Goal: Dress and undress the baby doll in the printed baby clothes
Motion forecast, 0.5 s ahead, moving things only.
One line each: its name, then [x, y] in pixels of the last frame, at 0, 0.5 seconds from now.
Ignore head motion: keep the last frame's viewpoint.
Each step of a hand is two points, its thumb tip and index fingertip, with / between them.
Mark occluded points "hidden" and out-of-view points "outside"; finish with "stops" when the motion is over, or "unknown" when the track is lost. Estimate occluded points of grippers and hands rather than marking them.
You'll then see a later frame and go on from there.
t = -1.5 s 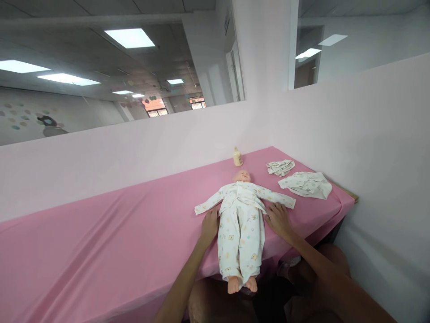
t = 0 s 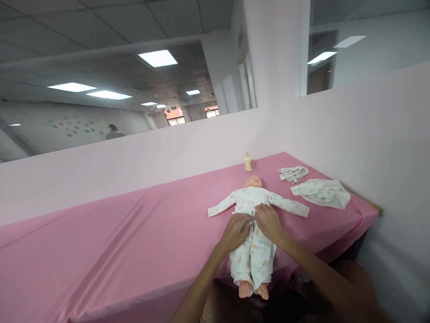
left hand: [249, 225]/[253, 223] [245, 230]/[249, 235]
right hand: [258, 211]/[255, 214] [252, 229]/[246, 231]

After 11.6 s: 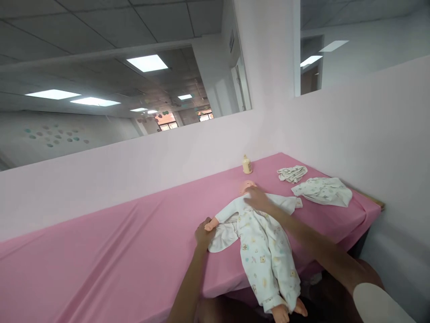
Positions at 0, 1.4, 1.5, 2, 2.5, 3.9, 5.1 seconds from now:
baby doll: [257, 215] [254, 216] [254, 216] [251, 215] [252, 214] [259, 205] [262, 205]
printed long-sleeved baby top: [225, 233] [284, 206] [287, 205] [295, 202] [291, 212] [303, 206] [206, 242]
left hand: [212, 224]/[213, 226] [269, 213]/[270, 201] [269, 208]/[271, 200] [283, 204]/[284, 201] [288, 208]/[285, 204] [242, 209]/[245, 210] [184, 226]/[181, 227]

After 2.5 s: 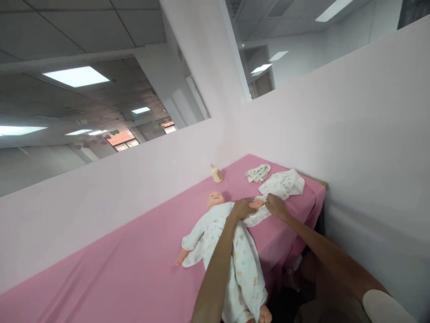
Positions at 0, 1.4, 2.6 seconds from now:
baby doll: [223, 227] [227, 217] [229, 216]
printed long-sleeved baby top: [259, 214] [266, 206] [160, 285]
left hand: [256, 210]/[254, 207] [210, 226]/[215, 226] [141, 270]/[139, 271]
right hand: [269, 201]/[268, 202] [234, 206]/[226, 215] [239, 204]/[230, 212]

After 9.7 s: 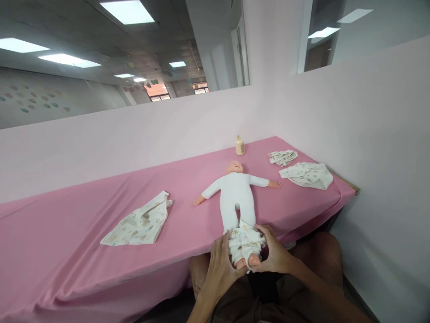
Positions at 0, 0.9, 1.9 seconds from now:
printed baby pants: [245, 244] [255, 273] [284, 246]
left hand: [243, 262]/[228, 232] [238, 295]/[242, 255] [265, 166]/[269, 152]
right hand: [254, 272]/[255, 227] [271, 281]/[256, 247] [288, 176]/[284, 162]

